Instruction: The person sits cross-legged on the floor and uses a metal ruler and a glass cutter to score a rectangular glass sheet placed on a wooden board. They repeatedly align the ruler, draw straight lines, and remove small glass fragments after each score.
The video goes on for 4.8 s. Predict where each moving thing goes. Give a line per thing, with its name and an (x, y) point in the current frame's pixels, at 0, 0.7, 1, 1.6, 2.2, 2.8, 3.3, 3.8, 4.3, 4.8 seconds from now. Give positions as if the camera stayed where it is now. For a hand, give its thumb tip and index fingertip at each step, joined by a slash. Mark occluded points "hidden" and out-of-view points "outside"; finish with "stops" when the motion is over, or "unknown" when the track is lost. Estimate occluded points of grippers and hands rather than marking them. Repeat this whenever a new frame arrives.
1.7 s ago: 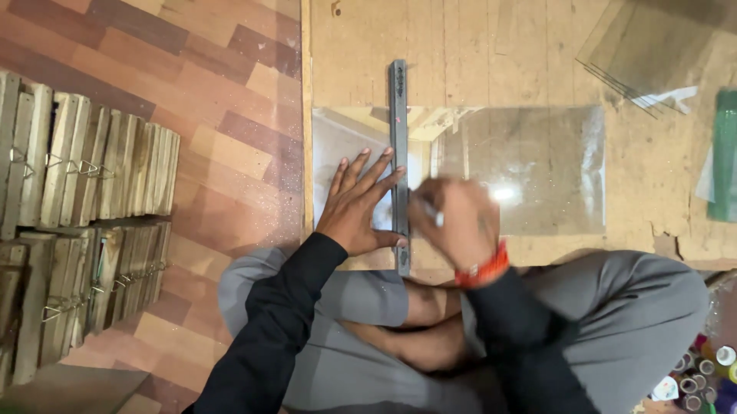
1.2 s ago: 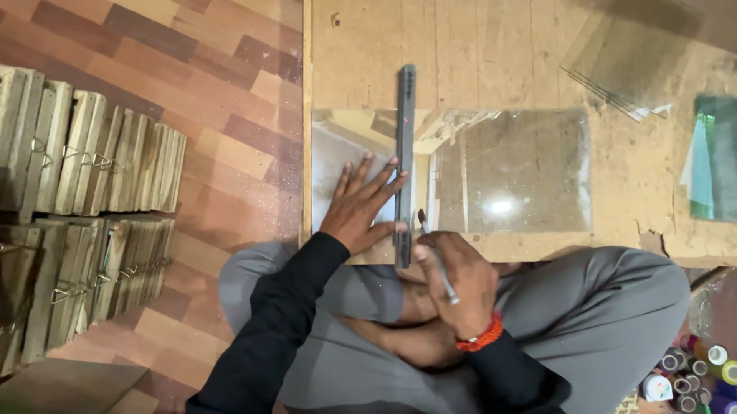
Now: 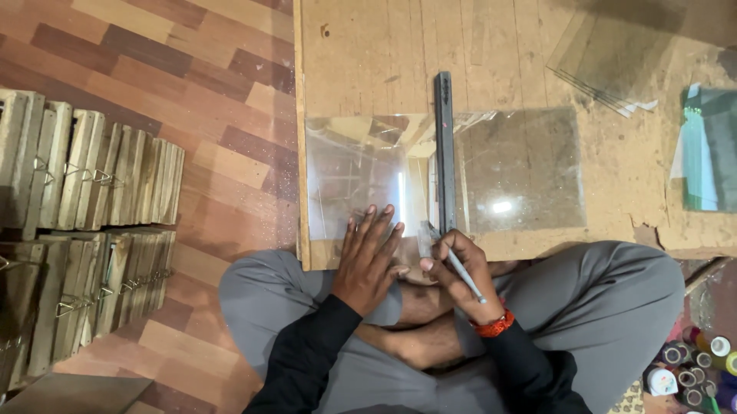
dark metal ruler: (446, 167) (446, 167) (446, 167) (446, 167) (446, 167) (446, 167) (445, 167) (390, 177) stops
silver glass cutter: (456, 265) (462, 231) (510, 217) (688, 94) (549, 208) (581, 166) (461, 243) (436, 256) (425, 271) (416, 210)
clear rectangular glass sheet: (378, 205) (365, 192) (366, 184) (373, 180) (369, 180) (372, 176) stops
small clear glass piece: (426, 213) (431, 191) (474, 177) (650, 72) (618, 59) (618, 59) (618, 59) hidden hidden hidden
left hand: (407, 267)/(403, 223) (412, 260)/(398, 212) (422, 250)/(401, 196) (377, 239)/(364, 193) (379, 239)/(361, 192) (383, 195)/(383, 166) (383, 196)/(383, 163) (394, 244)/(392, 170) stops
right hand: (422, 261)/(442, 259) (431, 234)/(449, 224) (479, 207)/(499, 197) (680, 64)/(719, 50) (526, 202)/(543, 190) (551, 152)/(581, 150) (442, 236)/(457, 227) (417, 246)/(419, 234) (417, 269)/(421, 255) (405, 203)/(410, 195)

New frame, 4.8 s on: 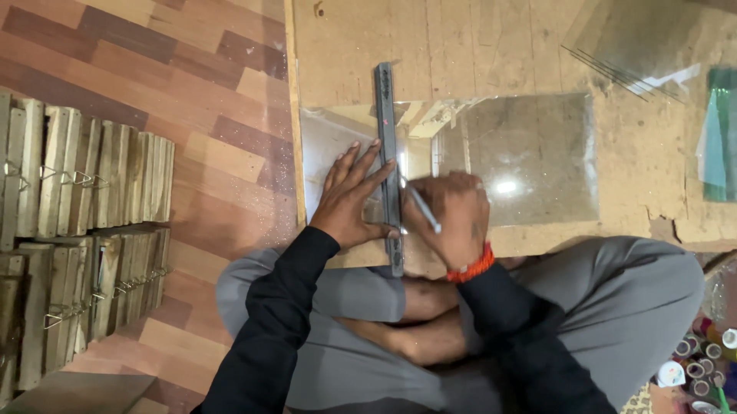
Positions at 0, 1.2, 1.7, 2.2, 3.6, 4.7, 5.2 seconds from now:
dark metal ruler: (390, 169) (388, 168) (394, 168) (472, 138) stops
silver glass cutter: (419, 205) (422, 263) (426, 252) (444, 256) (435, 263) (449, 301) (446, 302)
clear rectangular glass sheet: (378, 168) (378, 168) (378, 168) (381, 199) (381, 201) (378, 215) (377, 216)
left hand: (396, 241)/(394, 161) (398, 236)/(395, 161) (402, 220)/(385, 159) (406, 270)/(391, 206) (409, 270)/(388, 209) (395, 281)/(397, 279) (396, 280)/(397, 281)
right hand: (407, 197)/(412, 189) (406, 254)/(408, 250) (405, 249)/(421, 230) (435, 267)/(438, 243) (426, 266)/(426, 247) (432, 276)/(425, 286) (430, 275)/(427, 292)

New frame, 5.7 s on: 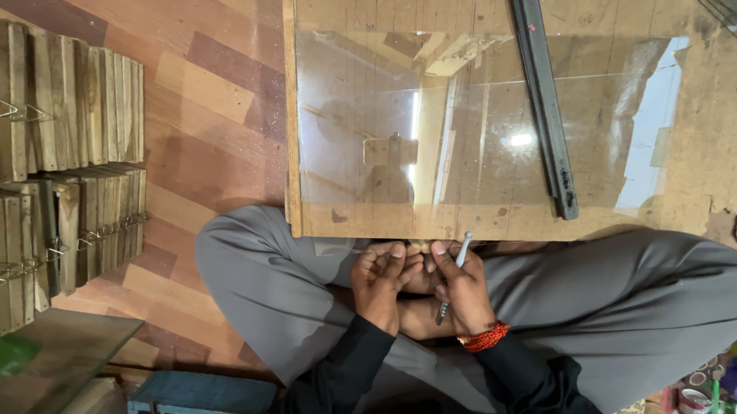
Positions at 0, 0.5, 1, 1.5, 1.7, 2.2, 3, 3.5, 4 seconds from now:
silver glass cutter: (454, 276) (453, 277) (454, 279) (454, 278) (455, 278) (481, 244) outside (670, 98) (477, 190)
clear rectangular glass sheet: (386, 171) (386, 173) (387, 174) (387, 173) (387, 173) (373, 171) (397, 124) (387, 121) (392, 116)
small clear glass piece: hidden hidden hidden hidden hidden (460, 195) outside outside outside
left hand: (400, 247)/(402, 248) (400, 247)/(402, 248) (401, 248)/(402, 249) (400, 247)/(402, 249) (400, 246)/(401, 247) (407, 259)/(409, 254) (432, 193)/(431, 148) (361, 183)/(362, 134) (410, 130)/(413, 68)
right hand: (439, 245)/(432, 258) (439, 246)/(432, 260) (439, 248)/(431, 261) (440, 246)/(432, 260) (439, 245)/(433, 260) (445, 238)/(443, 209) outside (631, 115)/(644, 79) (483, 201)/(474, 176)

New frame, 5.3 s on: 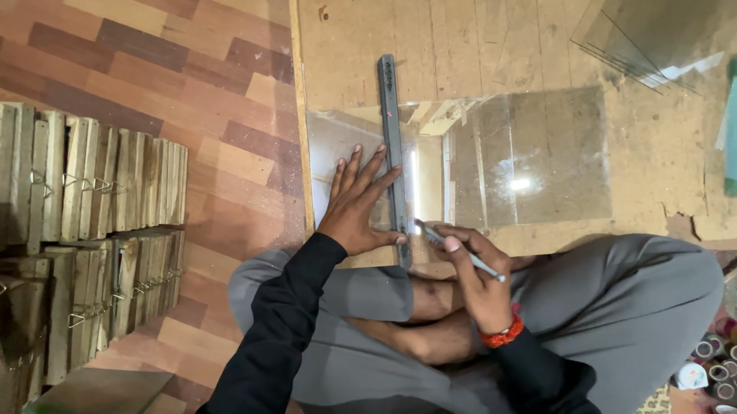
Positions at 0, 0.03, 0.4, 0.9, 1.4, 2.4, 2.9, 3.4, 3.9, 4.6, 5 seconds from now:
dark metal ruler: (396, 161) (396, 161) (395, 160) (393, 162) (390, 161) (394, 166) (521, 218) (561, 253) (566, 247) (550, 247) (569, 252)
silver glass cutter: (458, 250) (457, 251) (433, 276) (421, 148) (416, 116) (458, 262) (475, 339) (451, 310) (453, 308) (459, 312) (463, 260)
clear rectangular glass sheet: (386, 170) (386, 170) (386, 170) (386, 170) (386, 170) (386, 170) (384, 192) (385, 210) (380, 212) (370, 215) (370, 202)
small clear glass piece: hidden hidden hidden hidden hidden hidden hidden hidden hidden (453, 214) (450, 199)
left hand: (405, 246)/(400, 166) (406, 246)/(400, 166) (406, 247)/(401, 167) (408, 247)/(401, 169) (407, 247)/(402, 169) (412, 232)/(408, 163) (407, 240)/(391, 191) (411, 276)/(404, 217) (417, 279)/(406, 219) (420, 277)/(401, 218) (428, 275)/(416, 214)
right hand: (451, 241)/(439, 229) (446, 243)/(438, 232) (424, 270)/(424, 253) (408, 144)/(409, 130) (404, 116)/(406, 106) (438, 247)/(436, 235) (454, 313)/(430, 308) (441, 273)/(428, 282) (442, 270)/(435, 281) (442, 277)/(429, 283) (430, 254)/(421, 235)

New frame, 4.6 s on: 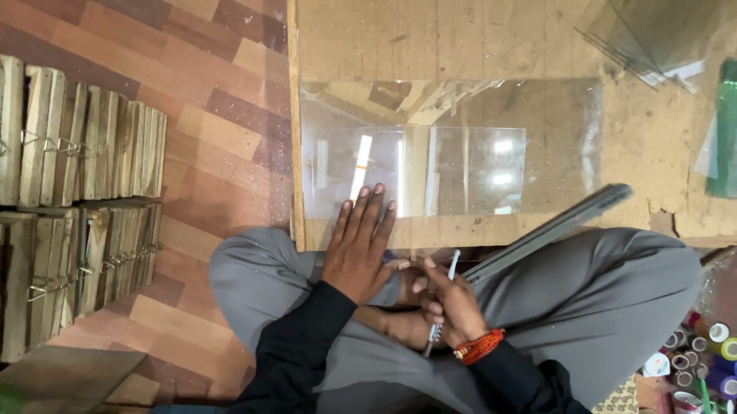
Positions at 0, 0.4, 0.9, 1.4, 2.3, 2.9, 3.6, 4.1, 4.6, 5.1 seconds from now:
dark metal ruler: (545, 236) (574, 240) (581, 262) (581, 262) (509, 204) (456, 172) (388, 179) (373, 137) (388, 145) (397, 143)
silver glass cutter: (443, 299) (453, 247) (652, 132) (696, 94) (516, 145) (419, 172) (494, 197) (478, 179) (448, 175) (458, 196)
clear rectangular glass sheet: (363, 195) (366, 182) (382, 167) (376, 150) stops
small clear glass piece: (443, 201) (443, 185) (660, 38) (672, 6) (672, 6) (672, 6) (672, 6) (672, 6) hidden hidden
left hand: (408, 263)/(392, 202) (416, 261)/(409, 198) (450, 266)/(459, 221) (394, 190)/(393, 152) (372, 165)/(369, 126) (361, 163)/(358, 120) (384, 203)/(396, 151) (365, 178)/(382, 140) (379, 205)/(382, 138) (393, 221)/(394, 135)
right hand: (429, 264)/(416, 269) (419, 239)/(411, 220) (654, 76)/(653, 64) (650, 75)/(667, 50) (449, 193)/(449, 185) (414, 183)/(418, 165) (503, 176)/(476, 186) (486, 164)/(472, 160) (442, 163)/(432, 159) (455, 187)/(445, 170)

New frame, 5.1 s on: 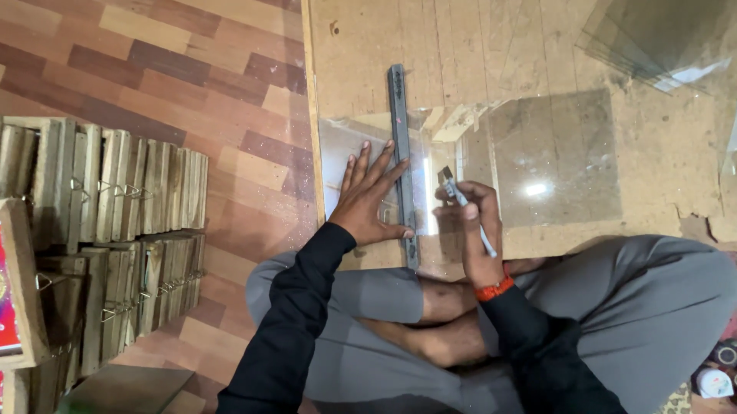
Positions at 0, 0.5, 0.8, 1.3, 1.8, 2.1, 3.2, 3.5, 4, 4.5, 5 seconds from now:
dark metal ruler: (404, 168) (406, 165) (406, 165) (406, 167) (407, 167) (408, 165) (455, 141) stops
silver glass cutter: (469, 212) (442, 274) (436, 235) (426, 137) (427, 110) (437, 222) (483, 269) (466, 262) (494, 260) (499, 212) (713, 115)
clear rectangular glass sheet: (391, 175) (391, 175) (391, 175) (391, 175) (391, 175) (391, 175) (395, 201) (394, 201) (376, 200) (376, 188) (388, 178)
small clear glass piece: hidden hidden hidden hidden hidden hidden hidden (442, 205) (453, 202) (457, 167) (662, 54)
left hand: (411, 239)/(407, 159) (412, 240)/(407, 159) (413, 238)/(409, 159) (415, 240)/(409, 160) (415, 239)/(411, 161) (414, 236)/(410, 159) (416, 272)/(413, 213) (422, 270)/(414, 212) (429, 266)/(414, 210) (437, 263)/(416, 204) (419, 238)/(409, 186)
right hand: (465, 204)/(456, 188) (432, 271)/(435, 255) (424, 230)/(430, 222) (411, 132)/(418, 121) (410, 114)/(418, 112) (420, 221)/(425, 216) (455, 256)/(467, 251) (435, 260)/(460, 262) (457, 251)/(484, 253) (462, 208)/(484, 207) (662, 103)/(702, 96)

